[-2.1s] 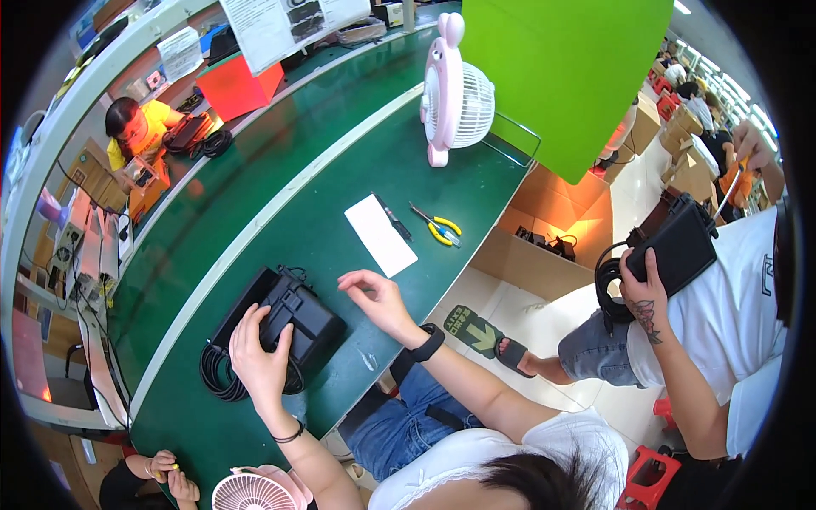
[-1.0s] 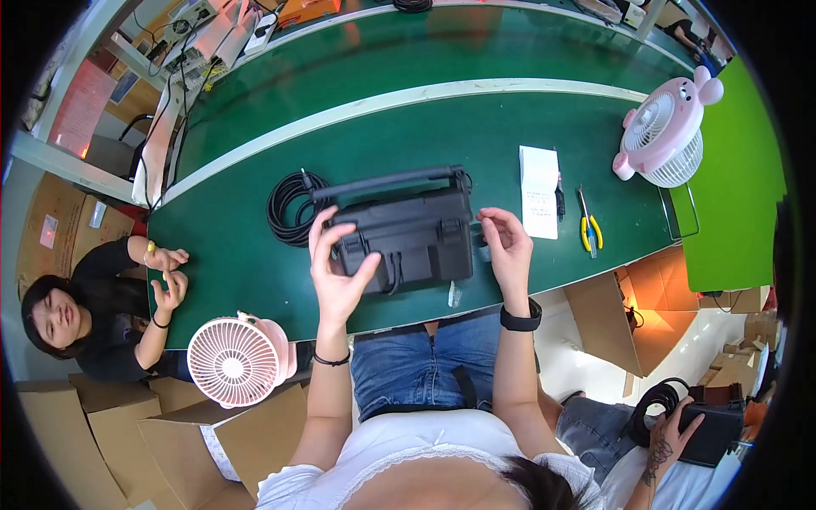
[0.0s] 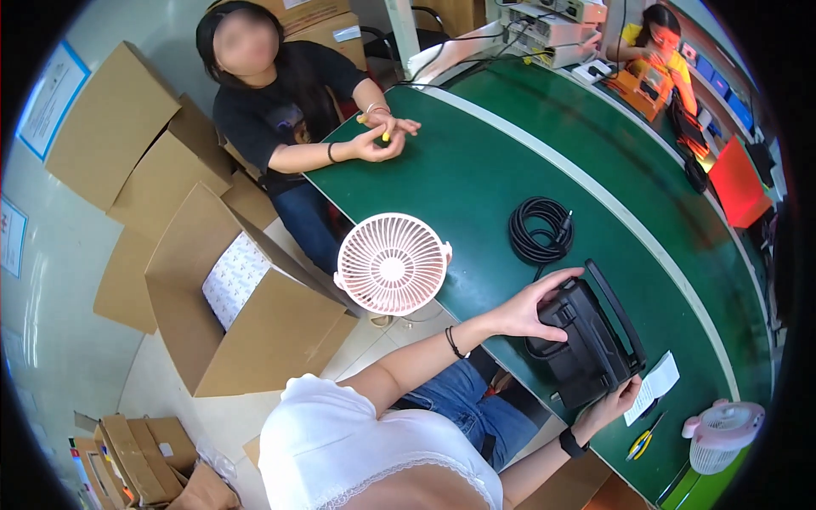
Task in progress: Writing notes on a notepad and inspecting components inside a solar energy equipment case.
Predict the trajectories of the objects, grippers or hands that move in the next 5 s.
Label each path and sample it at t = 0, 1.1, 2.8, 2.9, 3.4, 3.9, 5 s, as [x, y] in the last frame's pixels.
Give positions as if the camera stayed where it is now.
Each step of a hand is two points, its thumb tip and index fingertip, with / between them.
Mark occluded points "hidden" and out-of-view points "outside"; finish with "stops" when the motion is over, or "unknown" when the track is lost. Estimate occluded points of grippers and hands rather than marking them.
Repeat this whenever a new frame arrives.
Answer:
black solar equipment case with cable: [590, 339] [572, 311] [586, 315] [588, 313] [592, 310] [593, 307] [578, 307]
left hand: [563, 341]/[579, 269] [551, 300]/[555, 251] [554, 307]/[557, 250] [556, 306]/[559, 250] unknown
right hand: [628, 375]/[626, 371] [607, 356]/[619, 342] [609, 366]/[630, 339] [613, 365]/[634, 339] [623, 363]/[631, 351] [620, 365]/[634, 345] [606, 358]/[621, 335]

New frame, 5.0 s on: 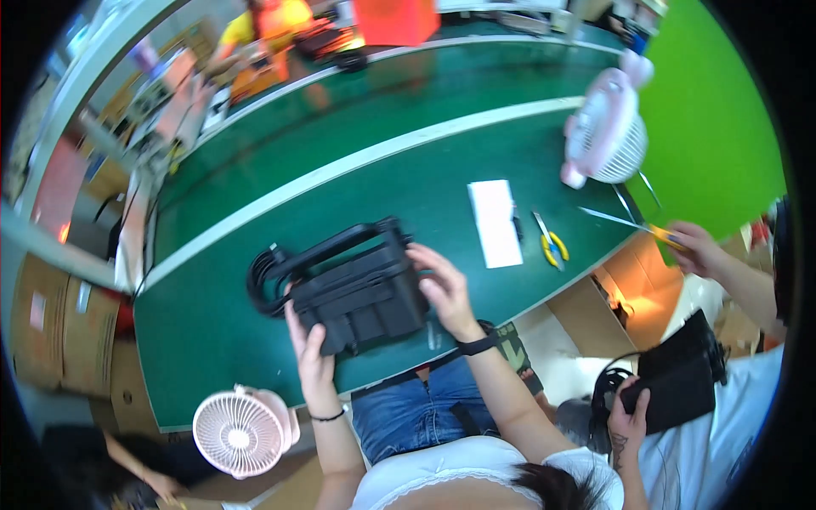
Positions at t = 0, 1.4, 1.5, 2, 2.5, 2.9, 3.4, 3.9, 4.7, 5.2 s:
black solar equipment case with cable: [357, 289] [363, 243] [364, 242] [363, 243] [362, 243] [360, 240] [363, 241] [362, 243] [364, 254] [334, 260]
long yellow-handled screwdriver: [637, 227] [445, 303] [434, 302] [424, 301] [420, 301] [421, 298] [412, 313] [407, 315] [470, 295] [499, 275]
left hand: [320, 325]/[294, 289] [344, 269]/[306, 255] [344, 269]/[306, 255] [344, 270]/[306, 255] [344, 270]/[306, 254] [344, 268]/[307, 253] [345, 269]/[306, 255] [349, 273]/[305, 256] [359, 295]/[306, 280] [349, 306]/[323, 311]
right hand: [424, 281]/[413, 251] [481, 325]/[484, 299] [467, 330]/[465, 307] [460, 327]/[455, 311] [456, 332]/[451, 313] [455, 325]/[451, 303] [448, 342]/[443, 317] [440, 349]/[440, 321] [503, 321]/[502, 293] [524, 296]/[522, 287]

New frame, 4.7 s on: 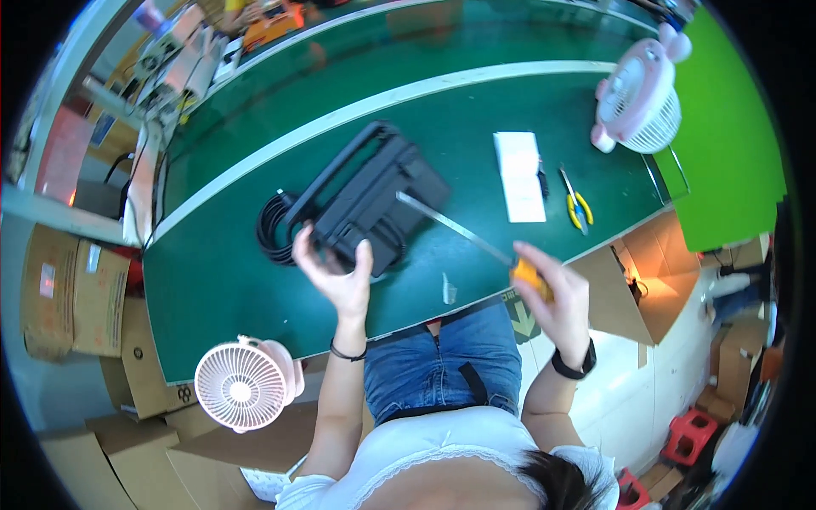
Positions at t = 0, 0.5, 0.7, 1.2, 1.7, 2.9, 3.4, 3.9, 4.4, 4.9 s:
black solar equipment case with cable: [372, 199] [339, 205] [304, 208] [249, 220] [254, 224] [220, 221] [196, 240] [198, 248] stops
long yellow-handled screwdriver: [485, 246] [506, 228] [503, 233] [502, 237] [475, 225] [589, 166] stops
black pen: [543, 180] [543, 180] [543, 180] [543, 180] [543, 180] [543, 180] [543, 180] [543, 180] [545, 169] [543, 159]
small white notepad: [520, 176] [520, 176] [520, 176] [520, 176] [520, 176] [520, 176] [520, 176] [520, 176] [520, 176] [498, 170]
left hand: [366, 244]/[310, 228] [357, 255]/[328, 260] [331, 248]/[311, 253] [277, 249]/[254, 241] [301, 261]/[271, 248] [258, 241]/[211, 248] [230, 248]/[186, 266] [399, 226]/[402, 211] [505, 257]/[506, 216] [506, 258]/[502, 216]
right hand: [518, 277]/[519, 247] [542, 253]/[540, 243] [530, 259]/[544, 249] [527, 264]/[547, 249] [514, 251]/[528, 236] [606, 189]/[605, 182] [606, 188]/[604, 183] [559, 167]/[557, 156] [553, 149]/[550, 137] [536, 165]/[528, 153]

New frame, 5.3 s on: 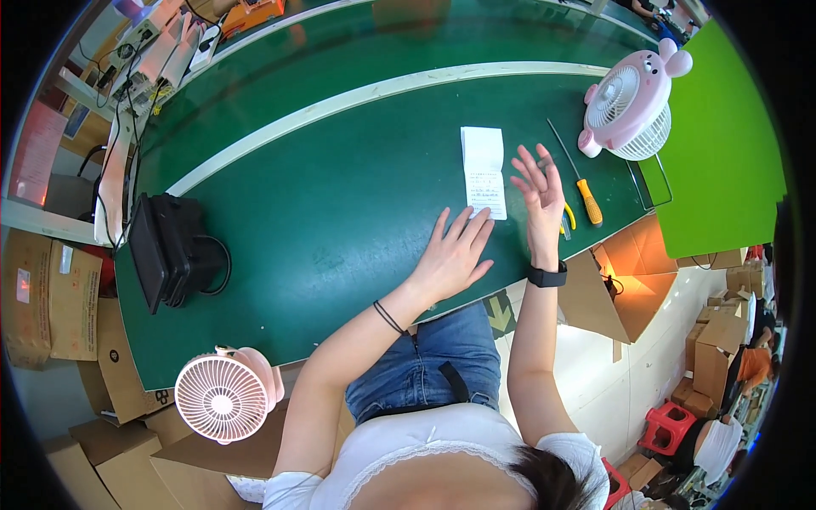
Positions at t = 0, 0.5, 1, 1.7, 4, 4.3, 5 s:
black pen: [542, 164] [536, 198] [532, 197] [531, 195] [536, 196] [536, 194] [539, 207]
right hand: [526, 176]/[533, 153] [509, 170]/[502, 185] [499, 182]/[509, 196] [498, 185]/[509, 195] [504, 186]/[516, 197] [504, 186]/[516, 197] [508, 177]/[519, 192]

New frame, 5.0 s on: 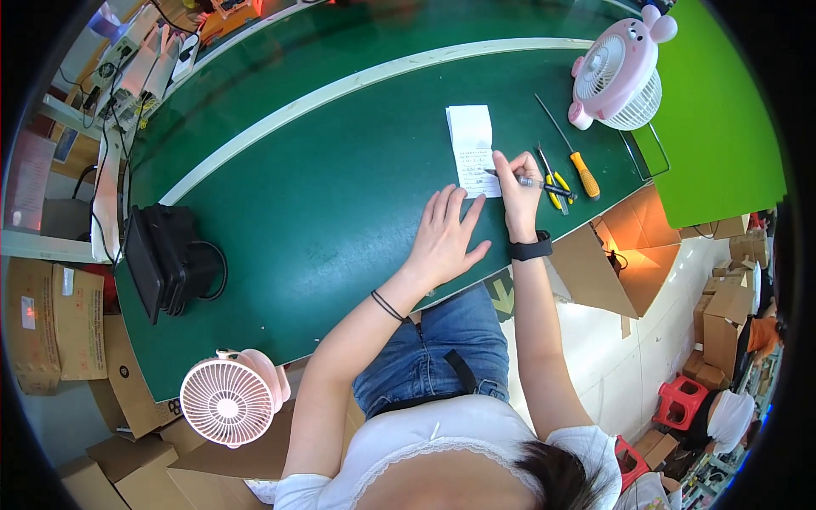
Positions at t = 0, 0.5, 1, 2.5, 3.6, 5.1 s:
black pen: [532, 184] [524, 186] [522, 184] [528, 183] [549, 198] [551, 201]
small white notepad: [473, 152] [469, 150] hidden [470, 153] [467, 162] [466, 173]
right hand: [497, 155]/[510, 170] [487, 175]/[501, 186] [488, 175]/[501, 186] [496, 175]/[507, 185] [524, 164]/[533, 184] [532, 160]/[537, 184]

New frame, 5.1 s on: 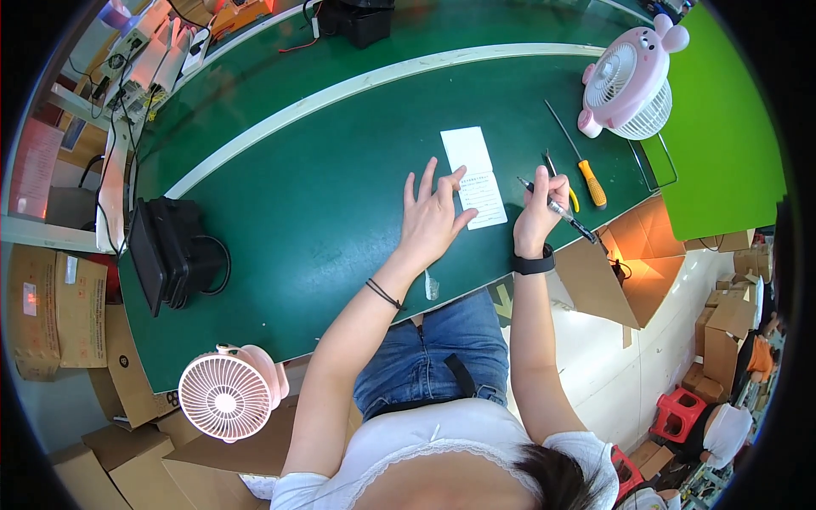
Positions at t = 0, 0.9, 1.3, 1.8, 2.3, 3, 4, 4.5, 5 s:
black pen: [557, 209] [522, 193] [528, 195] [523, 192] [530, 194] [535, 199] [524, 196] [518, 197] [524, 190]
left hand: [472, 211]/[460, 169] [478, 221]/[462, 198] [476, 220]/[463, 197] [472, 215]/[464, 200] [478, 225]/[463, 197] [478, 225]/[466, 212] [479, 231]/[471, 210] stops
right hand: [540, 167]/[544, 191] [487, 179]/[501, 190] [493, 180]/[506, 192] [489, 183]/[503, 193] [497, 181]/[511, 192] [501, 174]/[514, 191] [490, 181]/[503, 192] stops

